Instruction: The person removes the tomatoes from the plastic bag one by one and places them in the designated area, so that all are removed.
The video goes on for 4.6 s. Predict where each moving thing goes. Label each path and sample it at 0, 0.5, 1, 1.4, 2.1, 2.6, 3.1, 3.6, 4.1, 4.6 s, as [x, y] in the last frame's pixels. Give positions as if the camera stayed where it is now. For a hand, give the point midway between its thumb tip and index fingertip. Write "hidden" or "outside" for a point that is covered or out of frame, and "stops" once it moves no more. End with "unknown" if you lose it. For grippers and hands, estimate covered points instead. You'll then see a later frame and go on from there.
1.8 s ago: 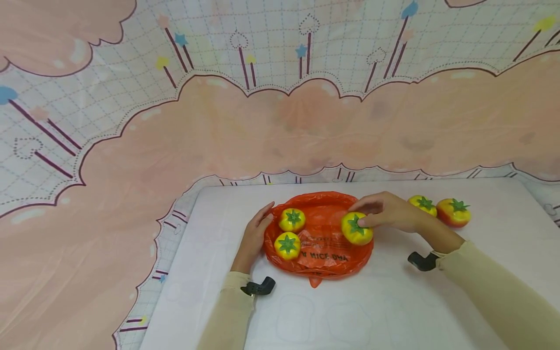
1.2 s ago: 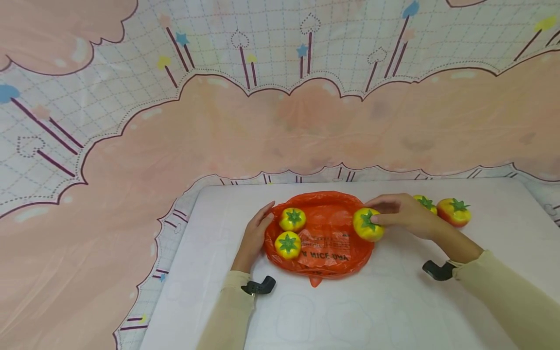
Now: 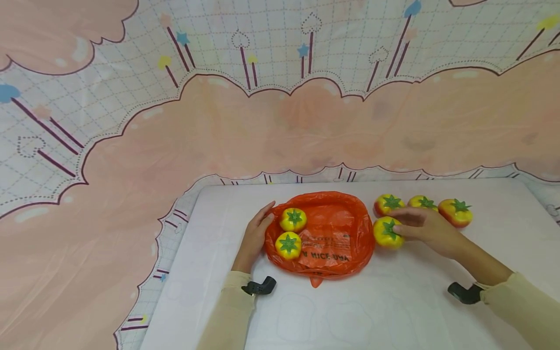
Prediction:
yellow-red tomato: [388, 233] [395, 236] [399, 238] [398, 239] [397, 239] [396, 239] [397, 238] [394, 237] stops
right hand: [384, 221] [391, 225] [394, 227] [394, 229] [392, 228] [392, 228] [394, 227] [398, 227] [400, 227] [399, 219]

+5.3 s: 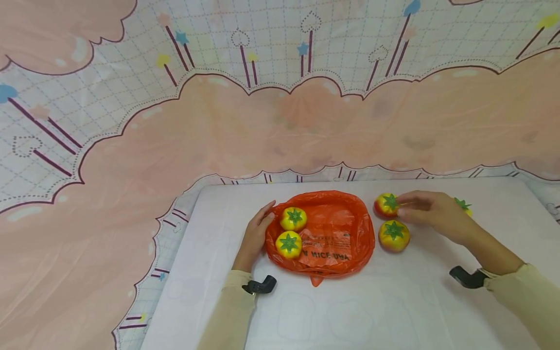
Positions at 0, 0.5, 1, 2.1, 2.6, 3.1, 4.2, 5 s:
right hand: [390, 208] [370, 203] [356, 199] [329, 196] [318, 197] [308, 200] [290, 210] [285, 213]

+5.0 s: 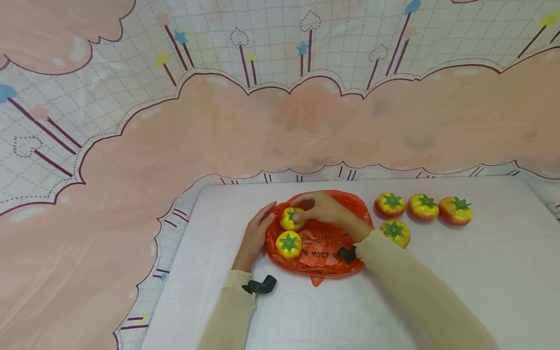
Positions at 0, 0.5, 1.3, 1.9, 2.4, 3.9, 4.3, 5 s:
yellow-red tomato: [292, 219] [293, 219] [291, 220] [292, 219] [294, 218] [316, 208] [326, 206] [344, 205]
right hand: [285, 213] [284, 215] [283, 216] [284, 216] [286, 214] [308, 204] [319, 201] [339, 201]

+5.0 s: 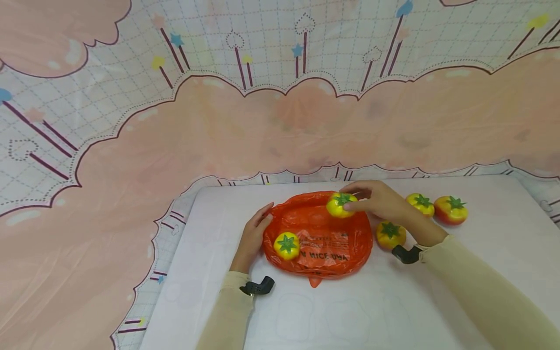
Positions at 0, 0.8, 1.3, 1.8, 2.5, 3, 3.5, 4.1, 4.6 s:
yellow-red tomato: [341, 205] [368, 205] [387, 206] [405, 209] [419, 216] [426, 223] [425, 229] [424, 233] [423, 233]
right hand: [335, 201] [363, 201] [385, 201] [401, 204] [416, 210] [422, 217] [420, 223] [418, 227] [418, 227]

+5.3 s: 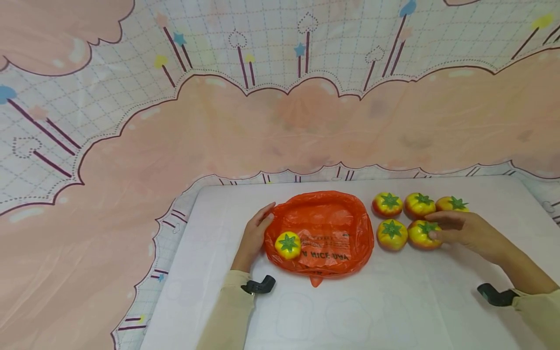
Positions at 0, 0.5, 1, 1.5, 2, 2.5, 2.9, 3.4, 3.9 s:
right hand: [421, 226] [424, 218] [412, 212] [399, 209] [389, 208] [375, 207] [364, 208] [351, 208] [337, 207]

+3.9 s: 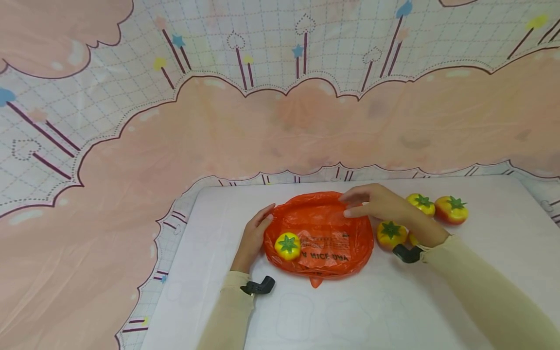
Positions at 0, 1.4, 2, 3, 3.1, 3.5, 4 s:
right hand: [336, 208] [293, 221] [283, 231] [276, 242] stops

